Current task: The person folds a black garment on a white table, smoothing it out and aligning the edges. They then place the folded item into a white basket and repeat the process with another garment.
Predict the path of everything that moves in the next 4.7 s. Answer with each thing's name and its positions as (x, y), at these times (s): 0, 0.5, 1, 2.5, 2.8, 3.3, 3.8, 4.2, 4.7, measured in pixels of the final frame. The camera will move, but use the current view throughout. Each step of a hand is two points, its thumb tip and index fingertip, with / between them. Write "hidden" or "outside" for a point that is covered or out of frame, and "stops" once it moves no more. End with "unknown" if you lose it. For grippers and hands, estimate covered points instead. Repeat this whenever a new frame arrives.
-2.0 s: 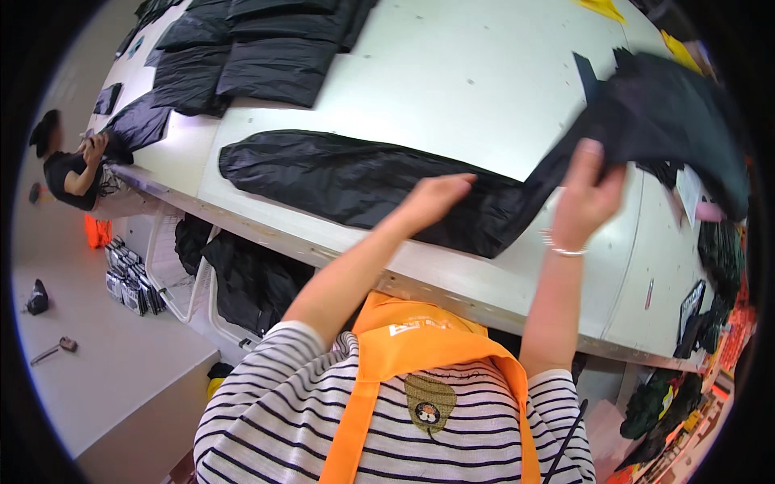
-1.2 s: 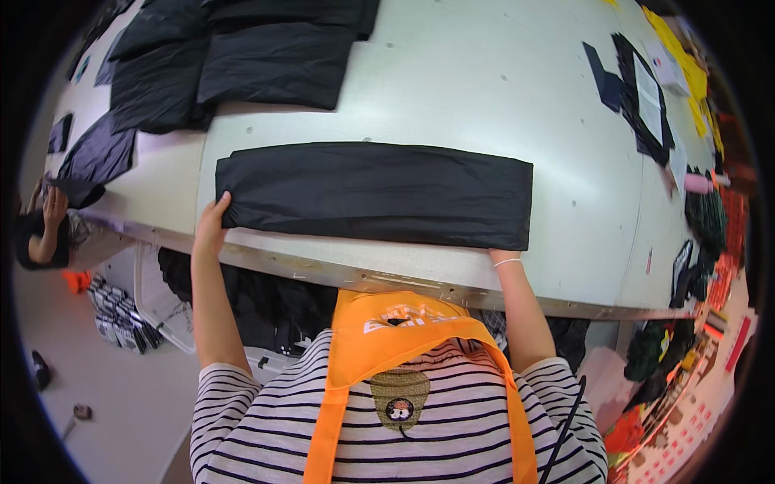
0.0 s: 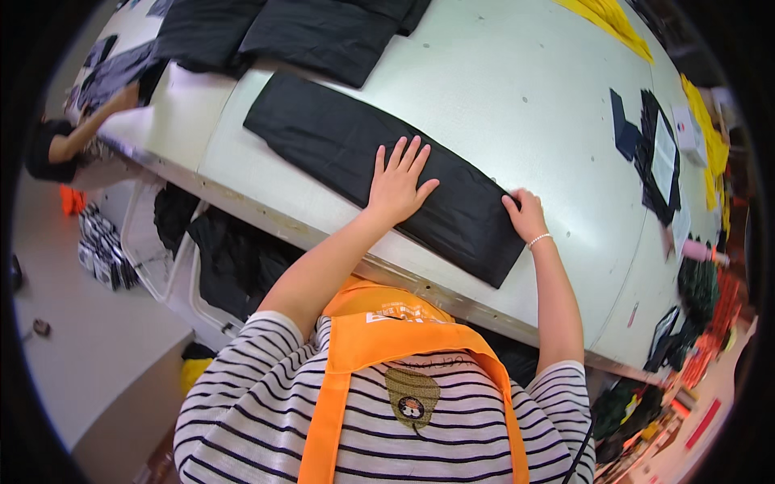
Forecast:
black trousers: (387, 173) (408, 176) (373, 170) outside outside outside outside outside hidden
left hand: (433, 182)/(427, 148) (419, 195)/(433, 191) (393, 216)/(396, 224) outside outside (447, 173)/(468, 139) (460, 288)/(481, 261) (458, 267)/(459, 240) (323, 302)/(305, 306)
right hand: (506, 198)/(511, 198) (485, 96)/(469, 134) (417, 139)/(429, 112) outside outside (486, 295)/(514, 288) (461, 296)/(478, 277) (483, 332)/(483, 318) (430, 275)/(434, 254)

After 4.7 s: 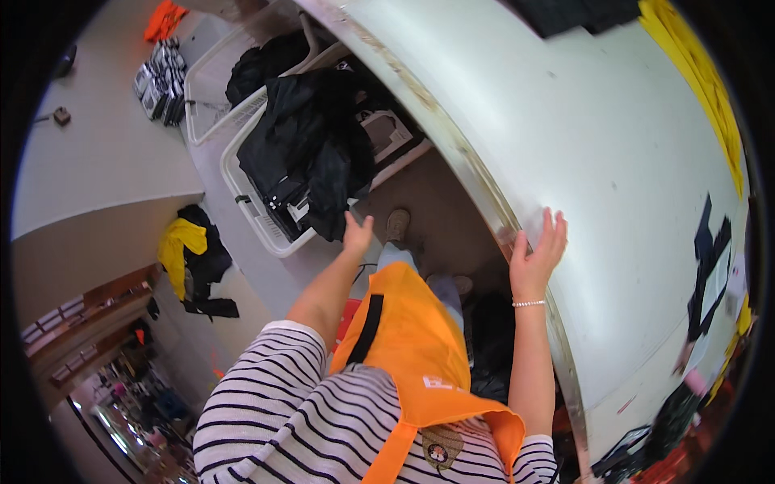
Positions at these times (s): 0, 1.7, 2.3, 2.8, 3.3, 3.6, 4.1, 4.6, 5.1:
black jacket with mesh lining: (312, 139) (400, 310) (433, 306) (325, 264) (292, 369) (319, 301) (452, 360) (587, 278) (637, 234)
left hand: (369, 218)/(345, 214) (399, 217)/(414, 213) (384, 306)/(392, 269) (79, 273)/(104, 224) outside (174, 414)/(167, 364) (329, 309)/(414, 264) unknown
right hand: (527, 233)/(547, 211) (483, 416)/(474, 403) (531, 328)/(541, 311) (536, 380)/(543, 369) (374, 330)/(377, 259) (459, 294)/(457, 288) (513, 482)/(535, 460) unknown

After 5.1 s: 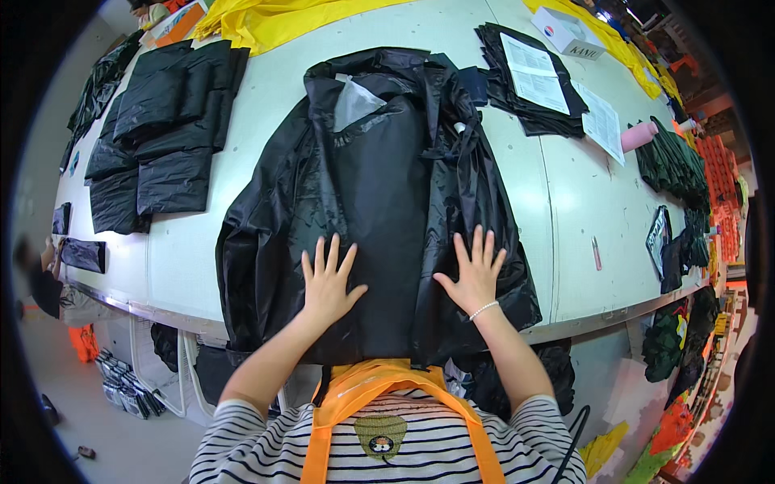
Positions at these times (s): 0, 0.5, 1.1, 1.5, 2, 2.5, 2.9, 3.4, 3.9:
black jacket with mesh lining: (381, 206) (364, 217) (374, 215) (389, 213) (406, 213) (432, 208) (440, 204) (441, 207) (443, 212)
black fabric strip with white tag: (459, 129) (459, 129) (459, 129) (464, 166) (467, 170) (504, 184) (503, 183) (498, 194) (499, 203)
left hand: (361, 284)/(351, 240) (319, 204)/(306, 171) (461, 186)/(448, 175) (431, 201)/(437, 194) (441, 178)/(430, 158) (470, 177)/(480, 168) (475, 176)/(478, 170) (474, 181)/(478, 176) (467, 183)/(466, 180)
right hand: (444, 272)/(465, 233) (543, 263)/(536, 253) (477, 252)/(478, 237) (470, 185)/(465, 184) (454, 174)/(455, 174) (484, 175)/(481, 172) (484, 188)/(484, 182) (477, 194)/(478, 190) (490, 203)/(497, 200)

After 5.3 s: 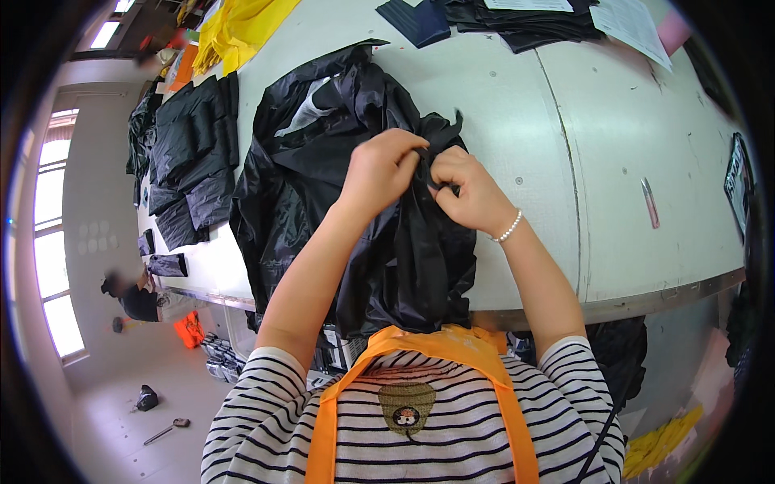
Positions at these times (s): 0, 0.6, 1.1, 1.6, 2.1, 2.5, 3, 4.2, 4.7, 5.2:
black jacket with mesh lining: (351, 206) (353, 211) (356, 219) (362, 230) (366, 247) (351, 266) (351, 228) (376, 224) (324, 270) (317, 278)
black fabric strip with white tag: (434, 163) (473, 162) (499, 177) (478, 187) (502, 264) (477, 319) (480, 256) hidden hidden hidden
left hand: (400, 148)/(417, 137) (392, 131)/(402, 117) (409, 156)/(422, 142) (405, 150)/(422, 147) (402, 112)/(435, 112) (396, 165)/(433, 190) (391, 142)/(402, 145) (295, 345)/(303, 345) (320, 338)/(322, 331) (315, 338)/(314, 328)
right hand: (443, 191)/(439, 189) (507, 176)/(489, 176) (562, 192)/(558, 179) (452, 219)/(457, 194) (502, 275)/(493, 274) (490, 251)/(510, 222) (630, 334)/(625, 302) (541, 272)/(535, 274) (345, 326)/(332, 315) (408, 312)/(396, 305)

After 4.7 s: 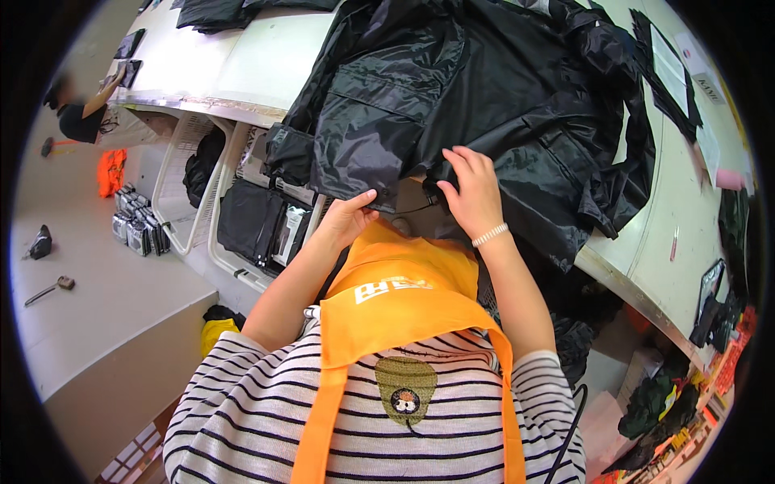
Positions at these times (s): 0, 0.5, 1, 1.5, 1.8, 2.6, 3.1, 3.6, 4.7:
black jacket with mesh lining: (472, 109) (457, 110) (476, 110) (506, 110) (495, 115) (499, 107) (482, 105) (453, 110) (372, 70)
pink thread snips: (673, 246) (673, 246) (673, 246) (673, 246) (648, 232) (480, 172) (478, 168) (552, 261) (321, 114)
left hand: (370, 193)/(371, 186) (362, 190)/(364, 177) (392, 153)/(400, 149) (421, 170)/(423, 165) (418, 172)/(423, 167) (440, 159)/(455, 162) (448, 153)/(462, 165) (337, 208)/(346, 205) (276, 121)/(276, 114)
right hand: (450, 184)/(452, 161) (550, 203)/(542, 190) (565, 213)/(561, 204) (514, 190)/(514, 179) (672, 237)/(675, 235) (478, 175)/(480, 169) (469, 170)/(477, 169) (536, 256)/(541, 244) (307, 128)/(315, 105)

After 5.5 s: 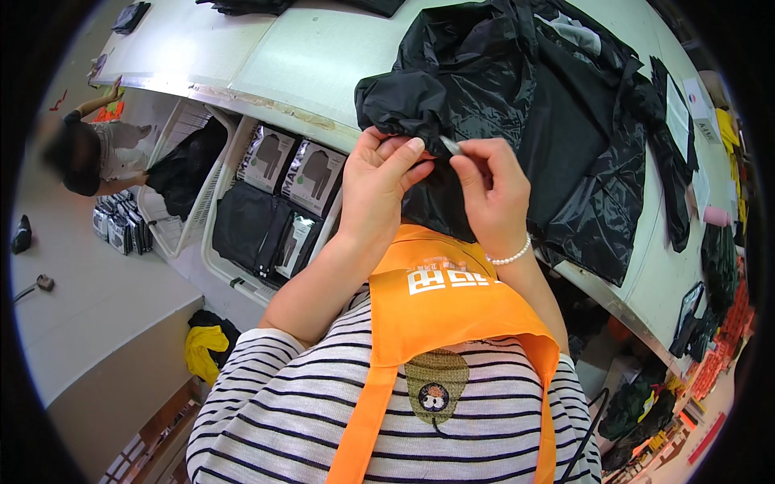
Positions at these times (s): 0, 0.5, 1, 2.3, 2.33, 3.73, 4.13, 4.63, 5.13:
black jacket with mesh lining: (527, 133) (530, 130) (540, 129) (556, 116) (556, 115) (551, 140) (568, 151) (577, 155) (554, 163)
pink thread snips: (458, 151) (460, 126) (470, 140) (478, 137) (478, 136) (522, 154) (571, 141) (608, 170) (562, 245)
left hand: (414, 140)/(405, 125) (371, 158)/(391, 134) (380, 151)/(378, 127) (445, 151)/(439, 144) (446, 152)/(440, 145) (345, 67)/(346, 69) (429, 139)/(431, 120) (374, 117)/(361, 120) (394, 211)/(384, 199)
right hand: (455, 157)/(465, 149) (434, 141)/(436, 129) (451, 159)/(448, 144) (469, 146)/(474, 143) (469, 146)/(474, 143) (384, 139)/(405, 131) (460, 117)/(475, 123) (487, 135)/(499, 133) (551, 255)/(553, 238)

